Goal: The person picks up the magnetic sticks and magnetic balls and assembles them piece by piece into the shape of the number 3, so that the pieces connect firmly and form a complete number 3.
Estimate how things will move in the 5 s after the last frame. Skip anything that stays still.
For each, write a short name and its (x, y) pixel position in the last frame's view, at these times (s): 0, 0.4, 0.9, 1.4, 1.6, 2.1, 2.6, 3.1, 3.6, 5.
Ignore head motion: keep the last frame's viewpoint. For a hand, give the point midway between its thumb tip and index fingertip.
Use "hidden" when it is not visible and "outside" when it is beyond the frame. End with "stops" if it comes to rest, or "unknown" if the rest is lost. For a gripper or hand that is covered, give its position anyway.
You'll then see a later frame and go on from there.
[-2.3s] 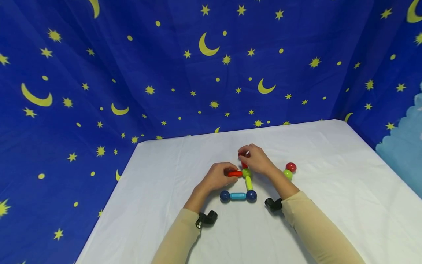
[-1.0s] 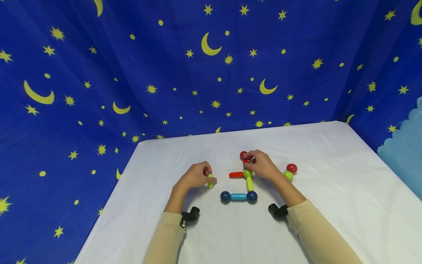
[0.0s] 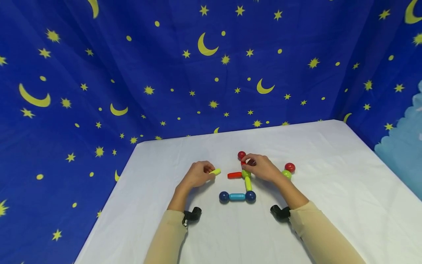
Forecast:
yellow-green magnetic stick: (215, 172) (218, 164) (226, 160) (229, 157) stops
left hand: (213, 174) (216, 165) (225, 160) (227, 157) (228, 157) (229, 157) (228, 156) (224, 160) (222, 169) (229, 198)

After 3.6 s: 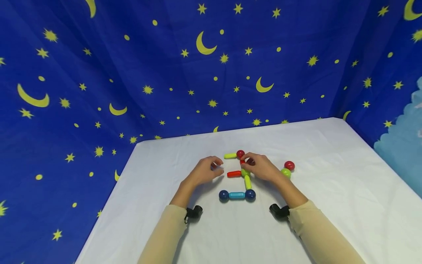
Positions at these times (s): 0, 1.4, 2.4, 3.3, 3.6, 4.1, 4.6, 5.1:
red magnetic ball: (289, 166) (289, 166) (286, 165) (256, 154) (247, 152) (233, 151) (230, 150) (227, 149)
left hand: (222, 168) (228, 197) stops
right hand: (239, 164) (243, 164) (280, 168) (251, 154) (243, 154) (229, 152) (227, 151) (224, 152)

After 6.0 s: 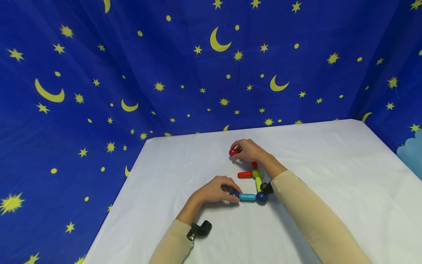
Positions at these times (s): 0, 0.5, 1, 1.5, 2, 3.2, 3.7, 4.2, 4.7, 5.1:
right hand: (230, 155) (230, 154) (232, 155) (233, 154) (237, 151) (261, 158) (272, 165) (284, 173) (291, 187) (290, 187)

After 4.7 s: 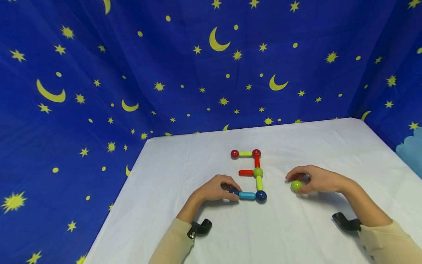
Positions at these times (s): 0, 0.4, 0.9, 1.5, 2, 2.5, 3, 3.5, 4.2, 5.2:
green magnetic ball: (297, 186) (294, 184) (285, 175) (270, 167) (261, 167) (253, 165) (242, 166) (238, 169) (236, 171) (236, 172)
right hand: (290, 186) (289, 185) (281, 177) (266, 169) (257, 167) (248, 166) (238, 168) (234, 171) (233, 173) (233, 174)

